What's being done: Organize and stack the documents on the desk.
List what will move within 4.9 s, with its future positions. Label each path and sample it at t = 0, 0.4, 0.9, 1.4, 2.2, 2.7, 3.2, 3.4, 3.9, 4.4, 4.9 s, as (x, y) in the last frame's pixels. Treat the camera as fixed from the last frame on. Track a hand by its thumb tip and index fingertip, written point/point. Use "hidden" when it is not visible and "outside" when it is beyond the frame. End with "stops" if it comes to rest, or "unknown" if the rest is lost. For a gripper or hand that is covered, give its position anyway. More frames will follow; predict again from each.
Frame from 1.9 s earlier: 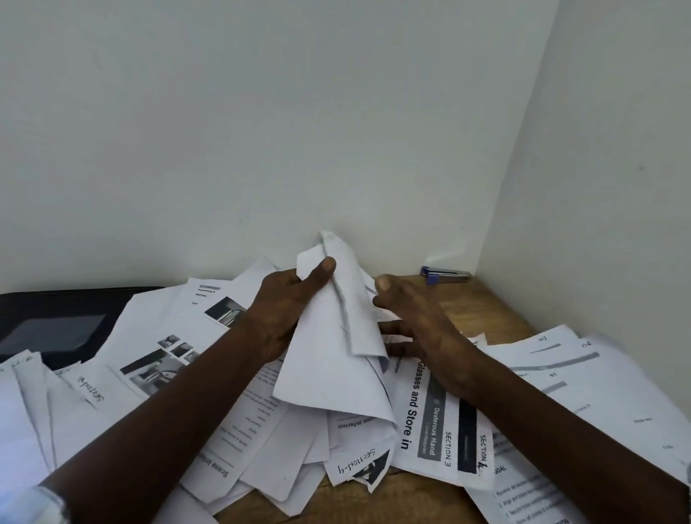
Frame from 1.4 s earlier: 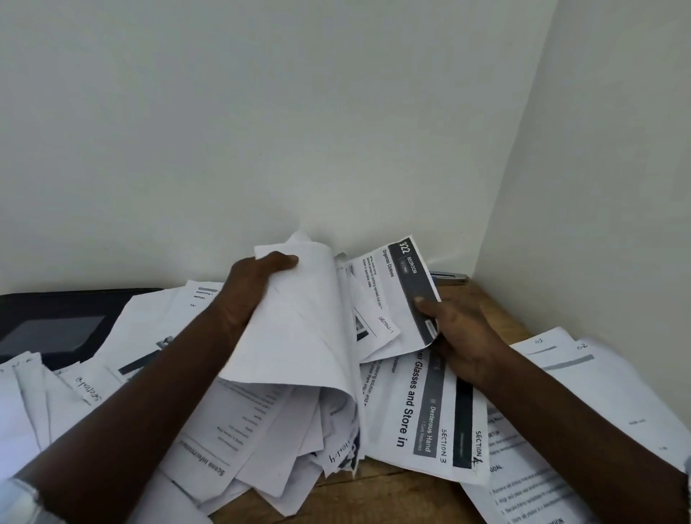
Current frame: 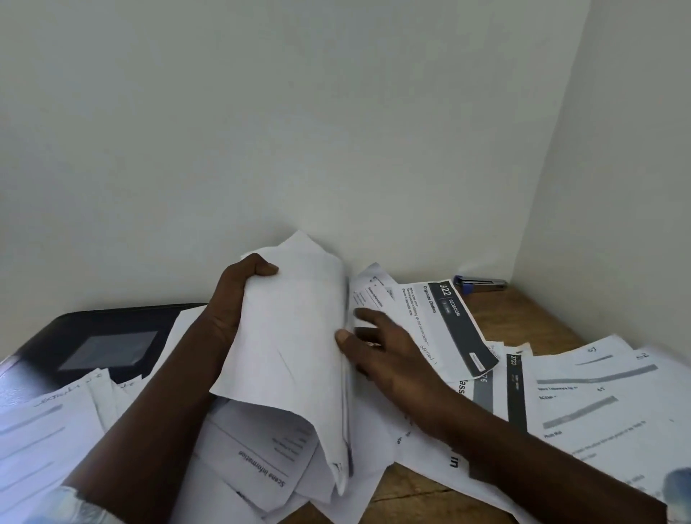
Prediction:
bundle of loose printed papers: (294, 340) (299, 346) (343, 336) (357, 353) (356, 358) (389, 412) (401, 412) (387, 410) (345, 415) (337, 479) (337, 479)
sheet with dark 3675 header: hidden hidden (383, 469) (390, 468) (422, 387) (394, 491) stops
Scene Information sheet with small QR code: hidden hidden hidden hidden hidden (482, 356) (478, 363) (473, 369) stops
sheet with photos and large QR code: hidden hidden hidden hidden hidden (300, 413) (300, 413) (300, 413) (303, 391) (426, 349) (547, 397)
task description text sheet: hidden hidden hidden hidden hidden hidden hidden hidden hidden (290, 341) (312, 378)
left hand: (274, 271)/(285, 272) (281, 269)/(295, 270) (329, 274)/(328, 275) (330, 237)/(333, 286) (337, 292)/(341, 283) (430, 326)/(430, 344) (401, 345)/(404, 325) (398, 345)/(394, 317) (362, 352)/(355, 316) (361, 402)/(418, 393) (296, 359)/(262, 316)
right hand: (339, 331)/(350, 306) (363, 338)/(375, 317) (427, 265)/(388, 310) (399, 286)/(377, 312) (450, 263)/(396, 293) unknown

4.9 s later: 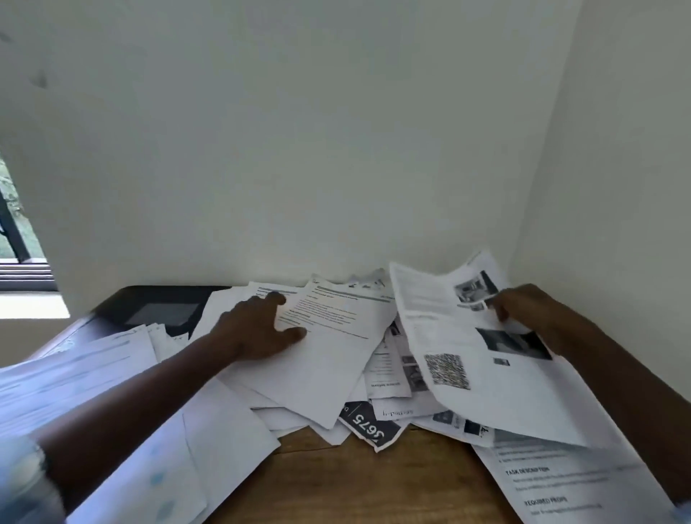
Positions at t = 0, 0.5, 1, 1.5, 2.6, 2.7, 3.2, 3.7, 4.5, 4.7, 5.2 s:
sheet with photos and large QR code: (491, 357) (484, 396) (472, 377) (455, 355) hidden hidden hidden hidden hidden hidden hidden
task description text sheet: (318, 346) (321, 345) (326, 327) (320, 273) (302, 381) (296, 380) (201, 347) stops
text sheets with blue heart stamps: (108, 432) (108, 432) (108, 432) (108, 432) (108, 432) (108, 432) outside outside outside (24, 459) (29, 460)
left hand: (307, 331)/(282, 297) (308, 339)/(282, 302) (293, 311)/(276, 289) (269, 269)/(264, 246) (89, 362)/(79, 344) (96, 351)/(84, 333) (88, 342)/(77, 341) (51, 365)/(74, 346) (64, 374)/(59, 370) (71, 376)/(62, 372) (59, 372)/(56, 369)
right hand: (497, 314)/(499, 316) (495, 339)/(496, 337) (490, 322)/(493, 339) (496, 330)/(480, 313) (305, 316)/(317, 291) (295, 304)/(303, 272) (159, 338)/(168, 340) (132, 347)/(132, 343) (150, 332)/(152, 318) (159, 344)/(185, 332) (156, 348)/(153, 359)

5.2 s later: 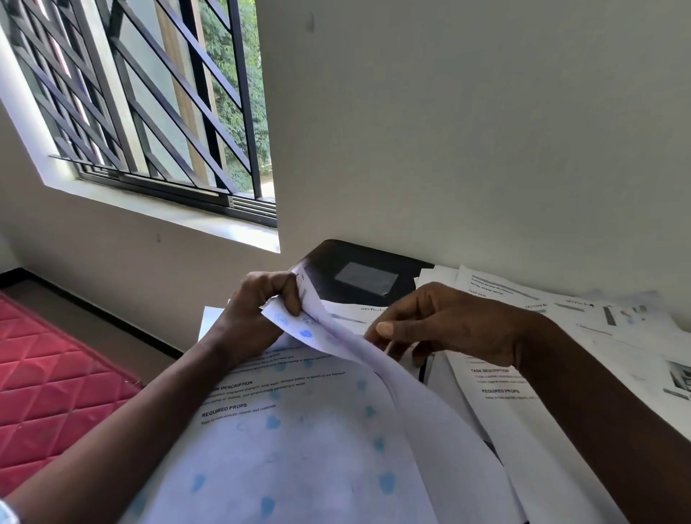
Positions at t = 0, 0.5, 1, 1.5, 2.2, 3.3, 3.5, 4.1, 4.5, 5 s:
bundle of loose printed papers: (621, 346) (621, 346) (621, 346) (621, 346) outside outside outside outside outside outside
task description text sheet: (540, 416) (540, 416) (540, 416) (540, 416) outside hidden hidden hidden hidden hidden
Oil Bottle Refill instruction sheet: hidden hidden hidden hidden (518, 331) (550, 331) (539, 329) (547, 331) (605, 367) (605, 367)
left hand: (292, 317)/(292, 315) (288, 314)/(286, 314) (290, 315)/(290, 316) (310, 326)/(323, 285) (462, 307)/(448, 278) (432, 273)/(446, 274) (424, 276)/(438, 269) (443, 261)/(408, 261) (618, 406)/(599, 341) outside
right hand: (382, 329)/(373, 336) (408, 327)/(400, 322) (437, 317)/(429, 328) (416, 321)/(421, 310) (639, 344)/(620, 295) outside outside outside outside outside

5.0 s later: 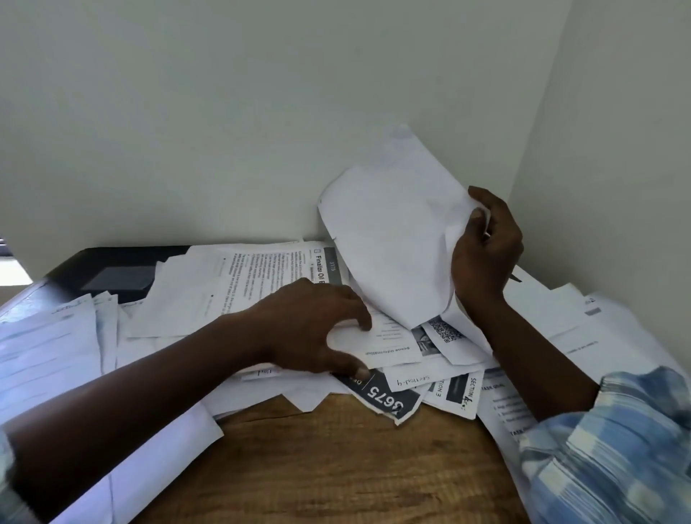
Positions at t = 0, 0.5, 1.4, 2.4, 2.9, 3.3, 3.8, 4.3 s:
bundle of loose printed papers: (397, 238) (392, 246) (374, 248) (357, 207) (364, 199) (364, 207) (330, 221) (322, 222)
sheet with dark 3675 header: (385, 397) (385, 397) (385, 397) hidden hidden hidden (402, 204) (386, 209)
sheet with blue smiley and heart stamps: (362, 346) (299, 346) (348, 345) (236, 177) (237, 176) (233, 196) (192, 224) (192, 215)
left hand: (371, 370)/(372, 324) (353, 357)/(358, 331) (357, 391)/(377, 335) (376, 335)/(373, 290) (351, 269)/(392, 249) (374, 316)/(356, 298) (357, 264)/(356, 259) (378, 264)/(368, 250)
right hand: (483, 220)/(475, 192) (470, 225)/(460, 200) (452, 230)/(427, 209) (447, 190)/(458, 157) (465, 182)/(478, 153) (459, 191)/(470, 160) (395, 225)/(425, 177) (409, 236)/(425, 197)

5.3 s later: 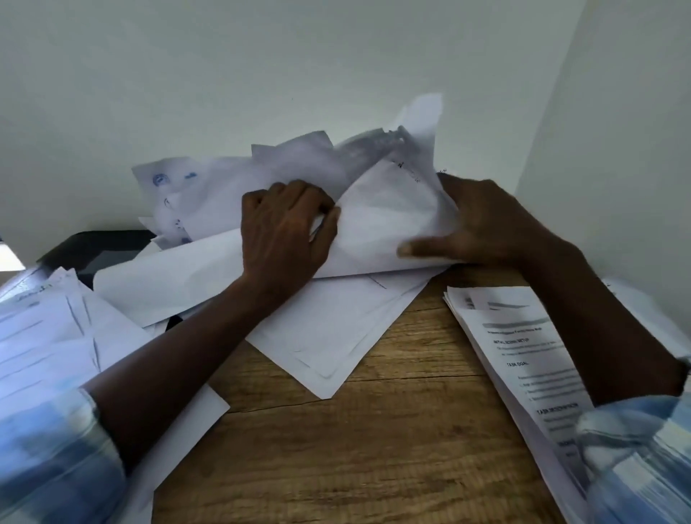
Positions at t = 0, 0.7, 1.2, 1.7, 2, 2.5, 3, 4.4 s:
bundle of loose printed papers: (324, 216) (348, 210) (360, 211) (362, 217) (360, 220) (341, 210) (353, 214) hidden
Glasses and Store instruction sheet: (383, 221) (397, 201) (410, 201) (411, 207) (412, 205) hidden hidden hidden
text sheet with gray heading bar: (329, 324) (329, 324) (339, 318) (342, 316) (344, 319) (329, 315) (325, 334) (282, 310)
left hand: (330, 204)/(320, 210) (393, 309)/(386, 276) (370, 315)/(371, 314) (392, 328)/(425, 294) (385, 318)/(419, 287) (342, 214)/(356, 205) (411, 326)/(409, 279) (307, 107)/(309, 126)
right hand: (401, 240)/(412, 203) (461, 193)/(480, 202) (458, 186)/(483, 203) (459, 188)/(482, 202) (456, 189)/(478, 201) (419, 210)/(433, 191) (431, 197)/(454, 195) (440, 262)/(428, 237)

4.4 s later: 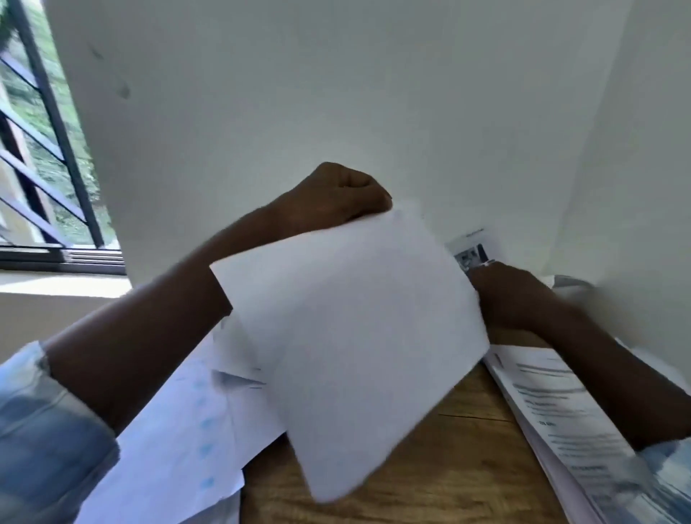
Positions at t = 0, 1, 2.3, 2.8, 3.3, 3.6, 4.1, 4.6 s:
text sheets with blue heart stamps: (173, 448) (173, 448) (157, 428) (123, 440) (126, 439) (163, 430) (169, 426) (172, 430)
text sheet with gray heading bar: (356, 335) (360, 368) (286, 333) stops
left hand: (378, 202)/(377, 213) (204, 275)/(199, 272) (150, 314)/(160, 309) (129, 293)/(114, 303) (108, 286)/(111, 289) (124, 322)/(139, 290) (121, 325)/(145, 287) (123, 325)/(146, 292)
right hand: (474, 319)/(463, 297) (346, 295)/(351, 288) (202, 311)/(212, 318) (260, 283)/(271, 274) (190, 322)/(219, 329) (199, 314)/(207, 313) (192, 327)/(202, 320) (207, 319)/(235, 325)

